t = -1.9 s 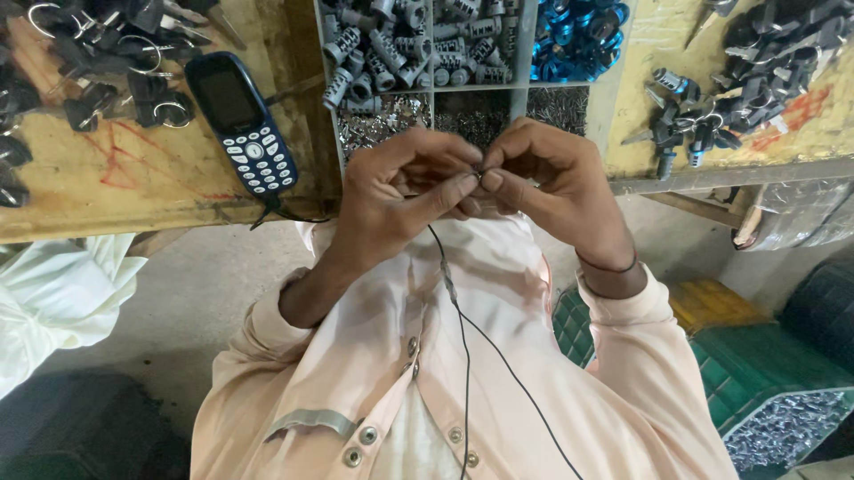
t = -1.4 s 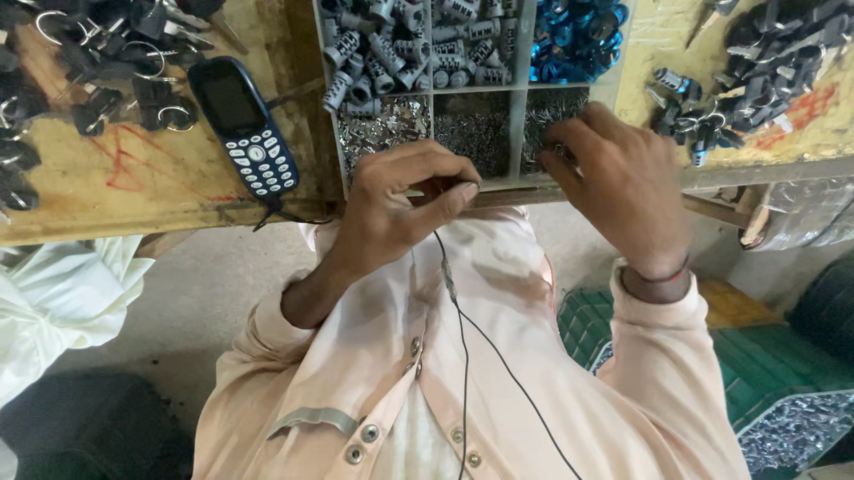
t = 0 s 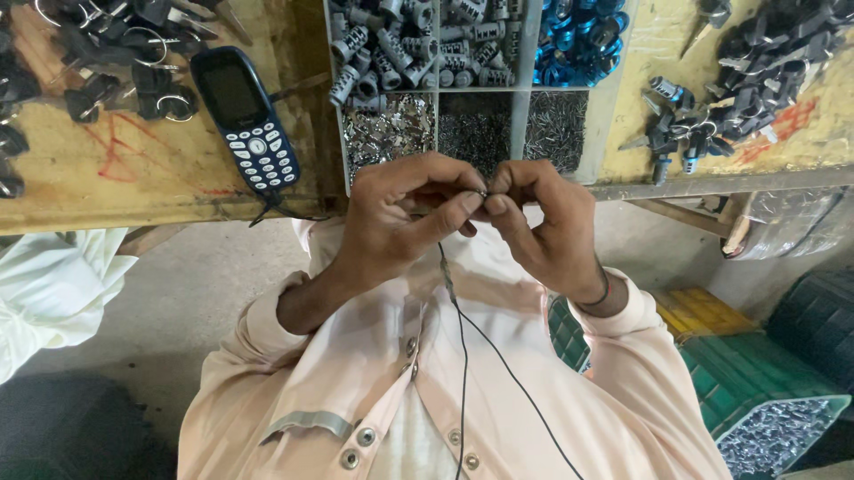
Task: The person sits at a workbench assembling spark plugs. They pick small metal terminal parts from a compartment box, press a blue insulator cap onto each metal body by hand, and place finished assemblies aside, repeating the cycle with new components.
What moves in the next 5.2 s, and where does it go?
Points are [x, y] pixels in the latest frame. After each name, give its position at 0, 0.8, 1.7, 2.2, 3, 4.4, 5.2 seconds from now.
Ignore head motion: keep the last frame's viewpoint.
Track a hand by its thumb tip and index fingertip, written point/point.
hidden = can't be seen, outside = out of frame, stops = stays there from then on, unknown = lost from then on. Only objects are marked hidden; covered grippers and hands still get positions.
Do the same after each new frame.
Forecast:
grey slotted lock cylinder: hidden hidden [471, 182] [480, 205] [481, 197] [464, 200] [538, 203]
blue metal cap: hidden hidden hidden hidden hidden [477, 202] [557, 204]
black-headed keys on a ring: hidden hidden hidden hidden hidden [708, 137] [590, 200]
left hand: [469, 198]/[475, 186] [449, 200]/[455, 195] [458, 199]/[446, 198] [467, 217]/[450, 213] [474, 203]/[480, 185] [485, 205]/[497, 177] [492, 226]/[486, 159]
right hand: [495, 196]/[505, 183] [511, 54]/[511, 41] [500, 183]/[471, 166] [490, 199]/[477, 184] [576, 4]/[592, 1] [687, 131]/[699, 123] [623, 178]/[649, 114]

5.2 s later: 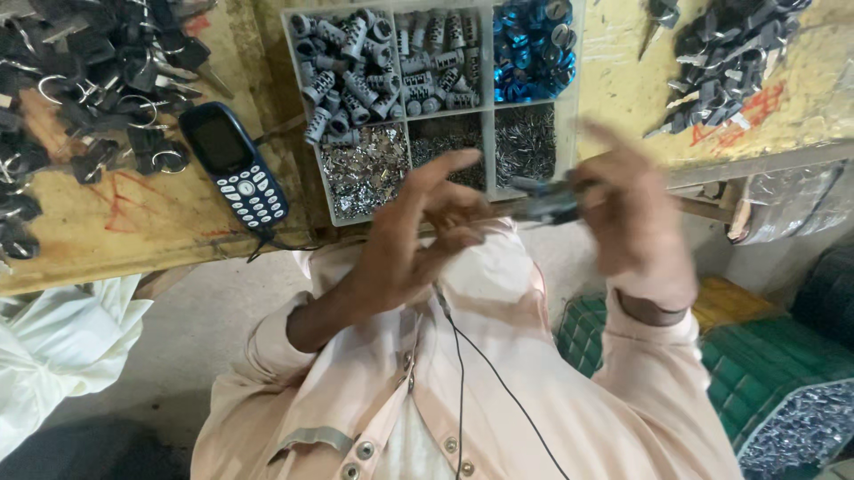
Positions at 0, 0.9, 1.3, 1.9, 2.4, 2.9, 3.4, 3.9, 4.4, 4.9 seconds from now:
grey slotted lock cylinder: [520, 211] [593, 107] stops
blue metal cap: [538, 209] [611, 102] stops
black-headed keys on a ring: [567, 203] [633, 112] stops
left hand: [471, 238]/[460, 175] [385, 201]/[367, 197] [399, 202]/[394, 189] [442, 193]/[439, 174] [439, 189]/[442, 174] [423, 175]/[424, 161] [438, 178]/[437, 163] [435, 178]/[431, 158] [433, 179]/[434, 169] [420, 171]/[417, 167]
right hand: [591, 179]/[605, 118] [452, 184]/[458, 170] [476, 164]/[475, 159] [462, 176]/[446, 187] [458, 178]/[449, 194] [463, 165]/[464, 168] [460, 163]/[437, 171] [461, 157]/[435, 163] [455, 154]/[460, 132] [517, 395]/[494, 403]

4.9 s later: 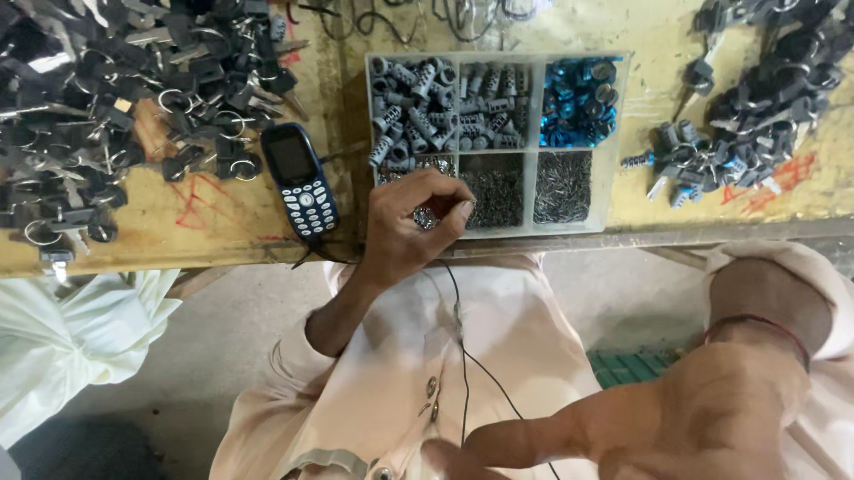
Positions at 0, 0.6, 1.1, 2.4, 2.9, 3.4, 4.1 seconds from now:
left hand: [464, 204]/[462, 200] [468, 191]/[466, 186] [468, 193]/[465, 186] [472, 216]/[471, 213] [476, 221]/[475, 219] [488, 218]/[496, 214] [481, 227]/[483, 218]
right hand: [546, 426]/[525, 428] [555, 431]/[537, 409] [572, 427]/[553, 415] [554, 192]/[567, 181] [563, 192]/[563, 186] [509, 224]/[518, 217] [496, 226]/[506, 220]

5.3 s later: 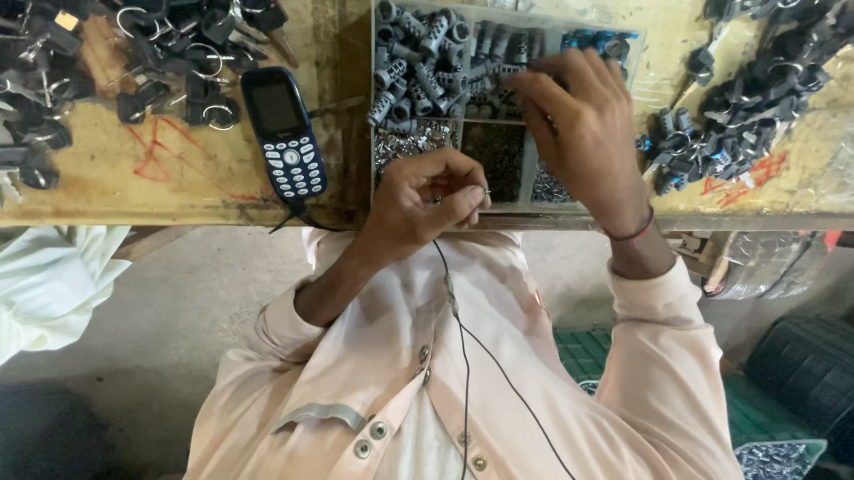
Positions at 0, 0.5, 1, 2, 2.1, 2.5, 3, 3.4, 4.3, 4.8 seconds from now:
grey slotted lock cylinder: hidden [513, 186] [491, 196] [478, 201] [482, 202] [485, 228] [491, 218] [487, 222] [476, 233] [459, 220]
blue metal cap: hidden hidden hidden hidden hidden hidden [504, 217] [499, 222] [487, 235] [470, 221]
black-headed keys on a ring: hidden hidden hidden hidden hidden hidden hidden hidden [663, 168] [778, 164]
left hand: [475, 198]/[478, 193] [480, 202]/[483, 201] [480, 202]/[470, 202] [476, 207]/[475, 197] [484, 231]/[484, 201] [485, 231]/[488, 223] [484, 228]/[477, 228] [475, 235]/[487, 205] [492, 237]/[507, 218] [482, 228]/[494, 209]
right hand: [523, 95]/[512, 79] [513, 195]/[507, 166] [509, 194]/[499, 170] [507, 208]/[499, 191] [498, 214]/[504, 188] [613, 80]/[627, 84] [519, 224]/[521, 211] [476, 232]/[490, 206] [652, 179]/[652, 161] [792, 162]/[780, 149]

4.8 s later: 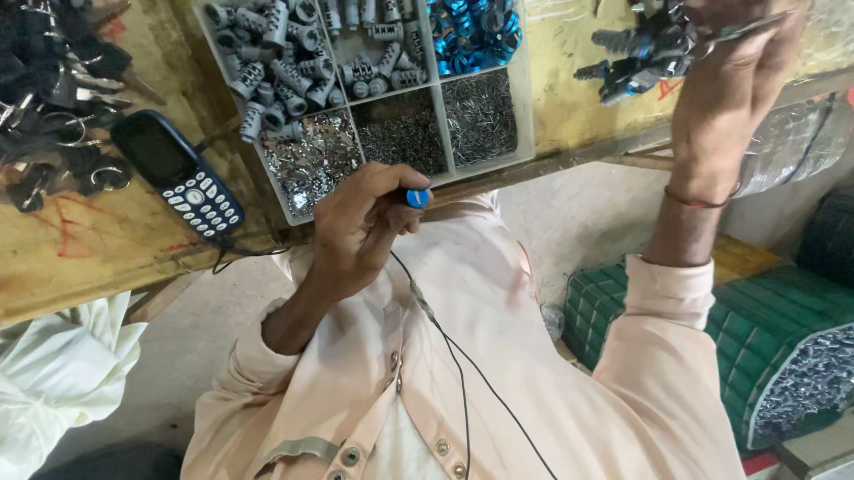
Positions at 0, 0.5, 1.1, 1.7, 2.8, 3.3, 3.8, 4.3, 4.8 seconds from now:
grey slotted lock cylinder: [404, 199] [455, 208] [515, 167] [582, 120] stops
blue metal cap: [416, 197] [468, 206] [527, 159] [592, 107] stops
black-headed keys on a ring: [731, 32] [512, 202] hidden hidden hidden hidden hidden hidden hidden
left hand: [417, 203]/[421, 181] [459, 220]/[459, 190] [357, 183]/[346, 162] [327, 199]/[311, 199] [325, 184]/[318, 171] [397, 199]/[397, 183] [402, 204]/[405, 185] [413, 197]/[416, 187] [417, 187]/[426, 177]
right hand: [745, 26]/[730, 14] [507, 198]/[506, 175] [661, 37]/outside [409, 171]/[410, 154] [417, 156]/[418, 145] [432, 195]/[435, 190] [428, 200]/[435, 181] [482, 140]/[492, 129] [438, 183]/[445, 167]

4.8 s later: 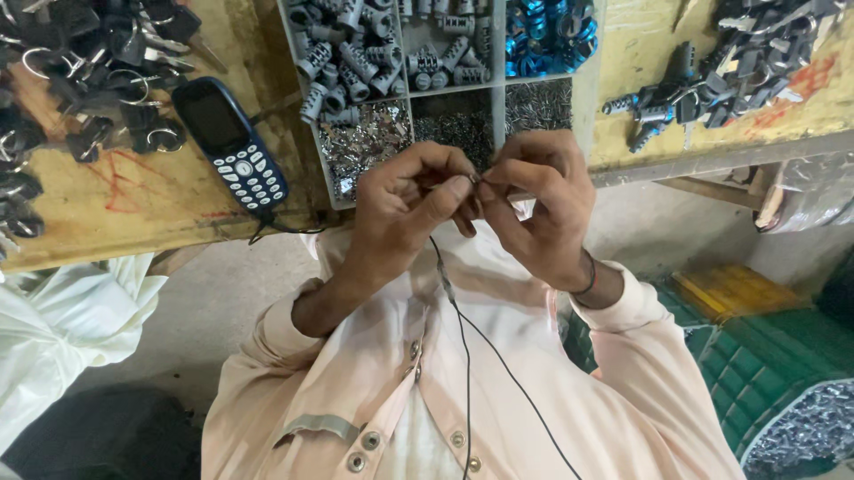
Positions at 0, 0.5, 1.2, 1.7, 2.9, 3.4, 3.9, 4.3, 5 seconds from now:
grey slotted lock cylinder: hidden hidden hidden hidden [467, 174] [458, 180] [451, 177] [460, 182] [476, 190]
left hand: [464, 186]/[473, 176] [455, 191]/[464, 180] [448, 196]/[450, 190] [450, 190]/[458, 187] [452, 186]/[440, 187] [446, 185]/[433, 189] [449, 184]/[441, 160] [456, 186]/[456, 176] [471, 210]/[456, 209]
right hand: [484, 183]/[497, 168] [480, 195]/[484, 180] [469, 197]/[474, 179] [482, 32]/[475, 17] [481, 168]/[472, 152] [482, 169]/[465, 159] [463, 194]/[469, 152] [601, 12]/[609, 18] [507, 188]/[502, 172]

